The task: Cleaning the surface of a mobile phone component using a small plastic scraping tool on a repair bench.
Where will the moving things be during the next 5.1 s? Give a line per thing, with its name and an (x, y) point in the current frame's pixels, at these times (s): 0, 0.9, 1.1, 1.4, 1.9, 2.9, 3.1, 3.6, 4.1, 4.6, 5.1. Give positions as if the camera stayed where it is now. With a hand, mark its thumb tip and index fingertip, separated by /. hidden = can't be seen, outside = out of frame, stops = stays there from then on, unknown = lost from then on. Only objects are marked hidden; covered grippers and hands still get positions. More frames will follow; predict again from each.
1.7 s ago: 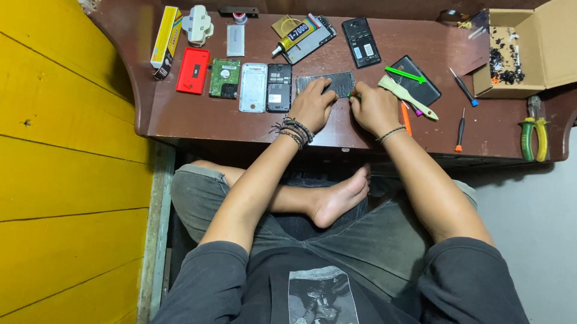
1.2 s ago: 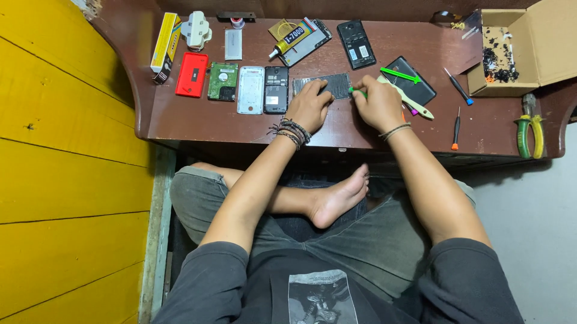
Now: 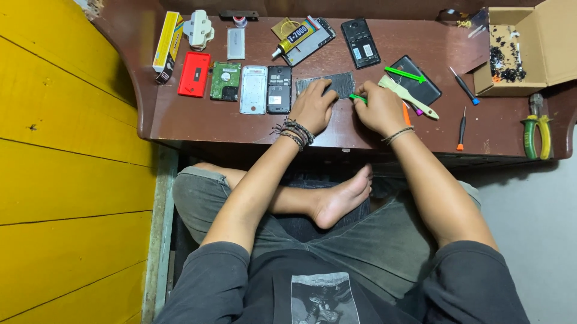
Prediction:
small green plastic scraper: (358, 98) (354, 95) (353, 92) (353, 96) (356, 87) (350, 88) (356, 89) (353, 88) (353, 90) stops
right hand: (358, 102)/(361, 97) (355, 99)/(358, 96) (354, 95)/(358, 92) (354, 100)/(357, 96) (357, 91)/(359, 86) (352, 93)/(356, 89) (357, 93)/(360, 88) (354, 92)/(357, 88) stops

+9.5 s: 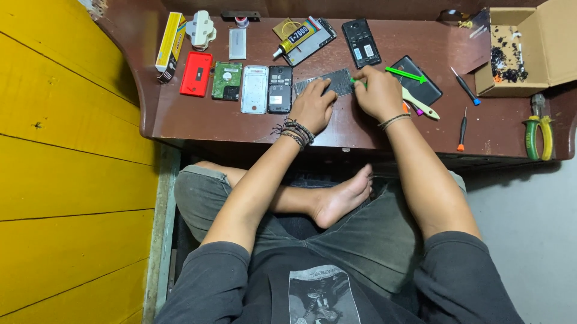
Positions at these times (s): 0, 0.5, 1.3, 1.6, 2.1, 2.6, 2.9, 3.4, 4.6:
small green plastic scraper: (356, 82) (352, 83) (342, 85) (346, 95) (350, 100) (349, 98) (349, 95) (347, 97) (344, 93)
right hand: (358, 84)/(357, 80) (350, 86)/(349, 80) (346, 89)/(345, 85) (348, 99)/(348, 95) (349, 104)/(350, 98) (351, 101)/(351, 100) (350, 99)/(351, 96) (348, 100)/(350, 100) (345, 94)/(348, 92)

